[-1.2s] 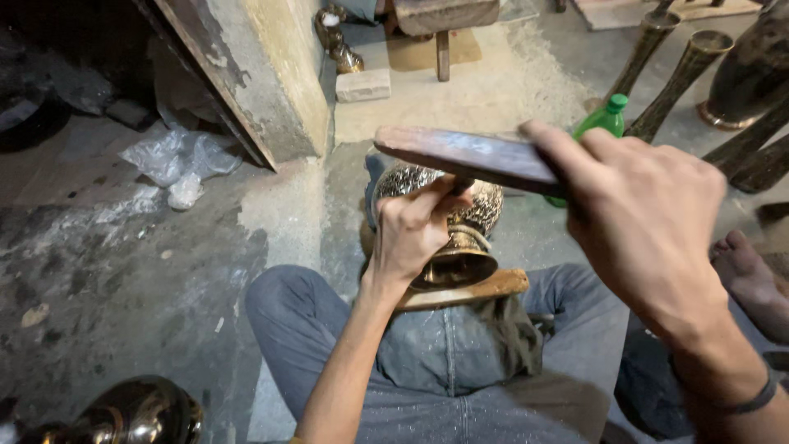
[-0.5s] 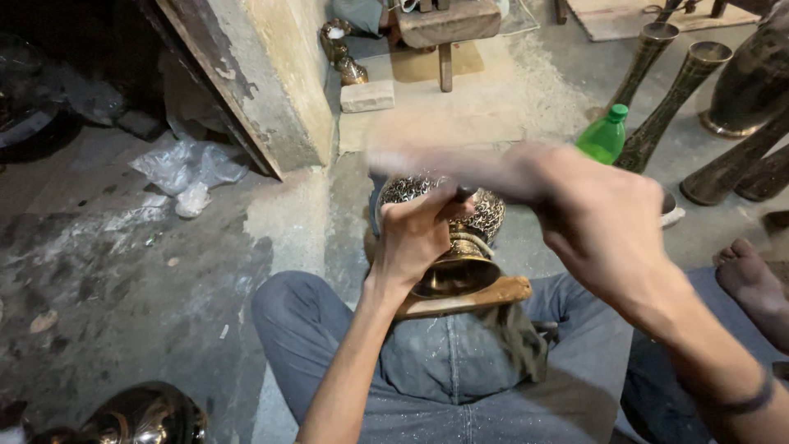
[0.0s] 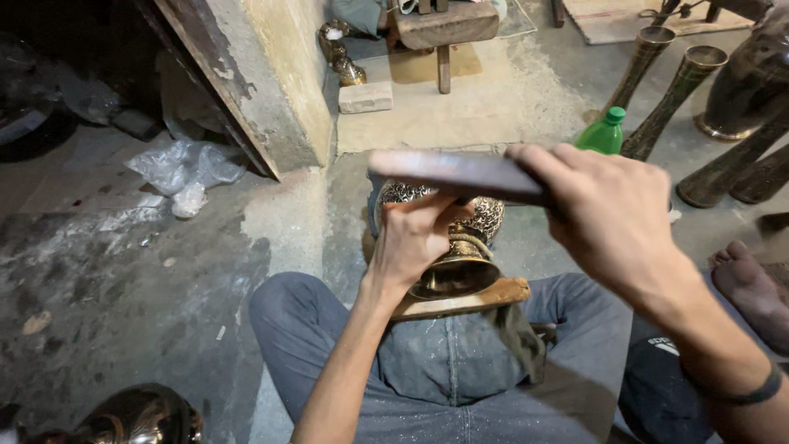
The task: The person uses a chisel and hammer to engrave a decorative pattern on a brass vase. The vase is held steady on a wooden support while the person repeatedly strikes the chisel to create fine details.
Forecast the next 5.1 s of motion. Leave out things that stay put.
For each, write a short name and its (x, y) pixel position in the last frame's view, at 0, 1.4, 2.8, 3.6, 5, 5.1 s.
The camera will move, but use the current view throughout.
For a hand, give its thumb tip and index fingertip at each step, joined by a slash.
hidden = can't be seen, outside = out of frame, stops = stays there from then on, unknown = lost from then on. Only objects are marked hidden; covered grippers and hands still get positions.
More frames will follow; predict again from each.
flat wooden mallet stick: (469, 175) (559, 130) (493, 184) (482, 315) (470, 117) (465, 95)
metal engraving chisel: (461, 203) (471, 196) (466, 206) (363, 213) (437, 172) (435, 172)
left hand: (457, 201)/(468, 185) (462, 205)/(473, 182) (458, 209)/(474, 188) (374, 209)/(363, 208) (428, 182)/(435, 170) (428, 183)/(433, 173)
right hand: (548, 188)/(524, 143) (568, 212)/(555, 137) (565, 220)/(546, 152) (494, 308)/(487, 264) (503, 121)/(492, 90) (488, 120)/(467, 84)

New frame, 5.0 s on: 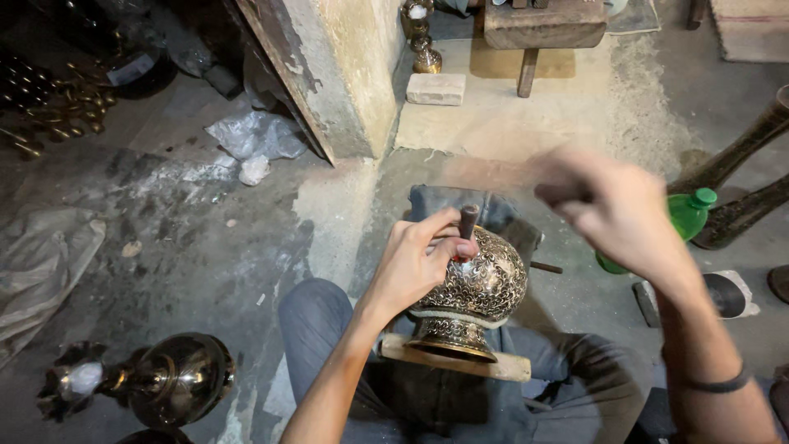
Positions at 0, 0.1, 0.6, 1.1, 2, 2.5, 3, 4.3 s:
flat wooden mallet stick: (518, 176) (514, 160) (514, 116) (459, 196) (482, 193) (511, 182) (536, 178) (531, 127)
right hand: (552, 190)/(549, 154) (533, 191)/(518, 151) (519, 196)/(504, 157) (522, 211)/(500, 165) (531, 201)/(538, 169) (535, 234)/(524, 168) (541, 219)/(547, 161) (531, 193)/(517, 138)

